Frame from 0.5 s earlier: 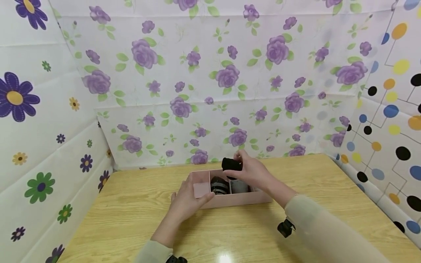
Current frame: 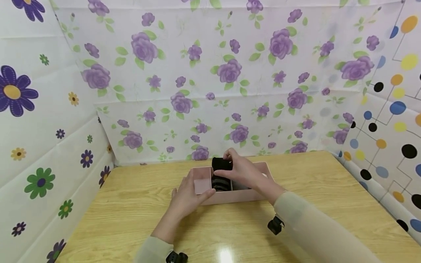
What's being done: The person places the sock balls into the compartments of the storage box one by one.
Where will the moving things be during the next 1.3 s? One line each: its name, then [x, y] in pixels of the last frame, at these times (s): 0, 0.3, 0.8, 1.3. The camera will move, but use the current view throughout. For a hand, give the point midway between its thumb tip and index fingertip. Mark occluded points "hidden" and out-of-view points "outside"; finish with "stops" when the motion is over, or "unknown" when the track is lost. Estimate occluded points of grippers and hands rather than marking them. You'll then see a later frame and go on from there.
black sock ball: [222, 164] [213, 167] [207, 175] [201, 184]
right hand: [217, 166] [209, 168] [201, 171] [208, 167]

